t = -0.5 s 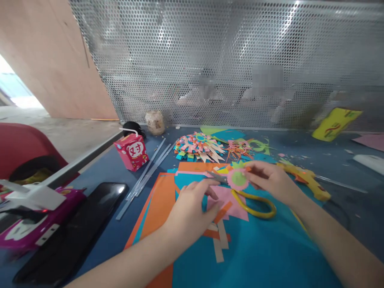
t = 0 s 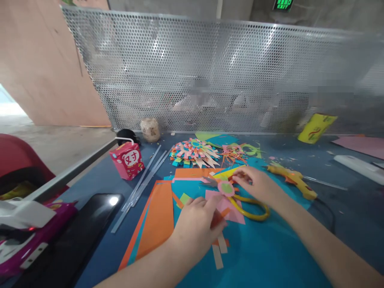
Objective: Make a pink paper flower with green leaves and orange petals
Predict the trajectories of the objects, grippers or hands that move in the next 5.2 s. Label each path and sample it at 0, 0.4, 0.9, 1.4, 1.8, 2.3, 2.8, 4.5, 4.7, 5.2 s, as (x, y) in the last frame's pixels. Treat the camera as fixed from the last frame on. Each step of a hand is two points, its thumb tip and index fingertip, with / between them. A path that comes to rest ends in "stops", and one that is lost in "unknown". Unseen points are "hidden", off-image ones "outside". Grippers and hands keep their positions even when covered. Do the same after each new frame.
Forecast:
left hand: (220, 218)/(222, 200) (216, 214)/(220, 202) (217, 216)/(221, 206) (217, 218)/(221, 207) (217, 218)/(221, 206) (219, 215)/(218, 202) (219, 213)/(216, 207) stops
right hand: (237, 175)/(236, 175) (247, 167)/(247, 162) (245, 165)/(247, 163) (250, 167)/(252, 162) stops

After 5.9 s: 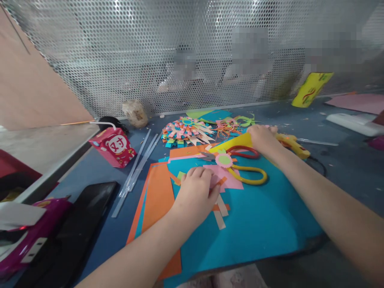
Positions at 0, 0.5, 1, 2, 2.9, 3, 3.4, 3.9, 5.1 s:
left hand: (217, 184)/(215, 179) (218, 185)/(215, 180) (215, 182)/(213, 175) (209, 182)/(215, 180) stops
right hand: (246, 136)/(248, 132) (248, 135)/(249, 136) (254, 133)/(251, 135) (248, 135)/(250, 129) (246, 137)/(247, 131) (246, 137)/(247, 132) (246, 137)/(247, 132) (247, 138)/(248, 132) (244, 140)/(246, 136)

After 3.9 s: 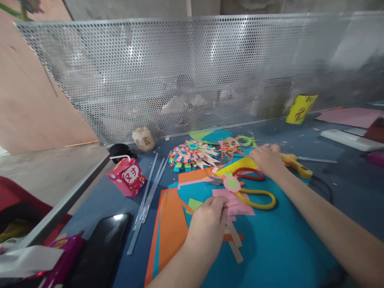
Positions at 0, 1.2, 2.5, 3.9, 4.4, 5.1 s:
long orange paper strip: (230, 206) (228, 202) (227, 202) (222, 189) (213, 185) (208, 190)
yellow hot glue gun: (292, 162) (292, 162) (292, 162) (292, 162) (287, 147) (248, 172)
left hand: (221, 208)/(228, 204) (220, 207)/(226, 201) (218, 208)/(225, 203) (219, 197)/(218, 190) (217, 186)/(211, 188) (206, 183)/(205, 189)
right hand: (250, 157)/(251, 152) (247, 159)/(249, 155) (249, 155)/(252, 152) (266, 153)/(292, 151) (277, 148)/(289, 150) (249, 174)/(263, 171)

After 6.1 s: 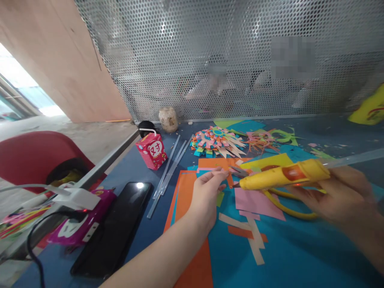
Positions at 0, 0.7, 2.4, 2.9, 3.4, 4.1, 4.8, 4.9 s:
pink paper flower with green center: (261, 180) (261, 180) (261, 180) (261, 180) (261, 180) (261, 187) (263, 199) (264, 199)
long orange paper strip: (229, 178) (231, 177) (228, 175) (225, 167) (225, 167) (225, 165) (230, 169) (231, 169)
yellow hot glue gun: (286, 175) hidden (275, 176) (341, 146) (350, 168) stops
left hand: (228, 170)/(228, 174) (230, 171)/(230, 176) (226, 169)/(224, 171) (227, 164)/(221, 167) (228, 164)/(222, 167) (226, 163)/(222, 168) (231, 166)/(221, 173) (231, 166)/(221, 174)

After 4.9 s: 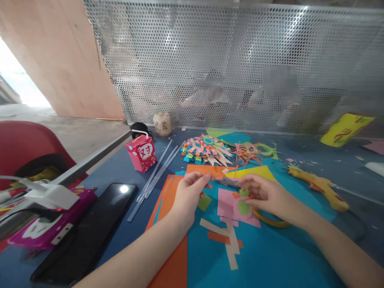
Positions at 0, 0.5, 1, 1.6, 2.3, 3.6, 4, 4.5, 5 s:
pink paper flower with green center: (244, 207) (246, 208) (260, 201) (246, 206) (250, 202) (248, 202) (248, 202) (253, 206) (239, 190)
long orange paper strip: (215, 176) (216, 176) (219, 175) (238, 194) (257, 166) (272, 156) (269, 157) (269, 158) (264, 167)
left hand: (215, 174)/(206, 180) (215, 174)/(207, 181) (218, 173)/(210, 182) (240, 197)/(239, 203) (246, 206)/(238, 188) (187, 152)/(193, 139) (243, 189)/(234, 170) (251, 203)/(249, 192) (238, 191)/(232, 187)
right hand: (242, 200)/(238, 185) (245, 203)/(239, 189) (248, 190)/(245, 181) (242, 200)/(248, 204) (256, 169)/(255, 173) (274, 156)/(267, 155) (271, 158)/(264, 157) (269, 159)/(261, 159) (261, 174)/(262, 176)

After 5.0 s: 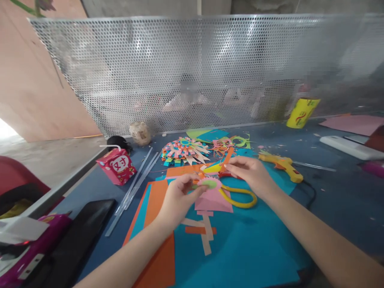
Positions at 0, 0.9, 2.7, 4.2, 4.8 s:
pink paper flower with green center: (209, 185) (215, 196) (214, 196) (216, 191) (214, 189)
long orange paper strip: (227, 160) (238, 212) (242, 215) (222, 169) (225, 172)
left hand: (206, 186)/(202, 183) (198, 200)/(203, 203) (200, 196)/(205, 197) (210, 190)/(202, 188) (207, 188)/(202, 186)
right hand: (224, 166)/(226, 168) (234, 202)/(225, 203) (225, 196)/(219, 192) (222, 182)/(221, 179) (221, 181)/(221, 180)

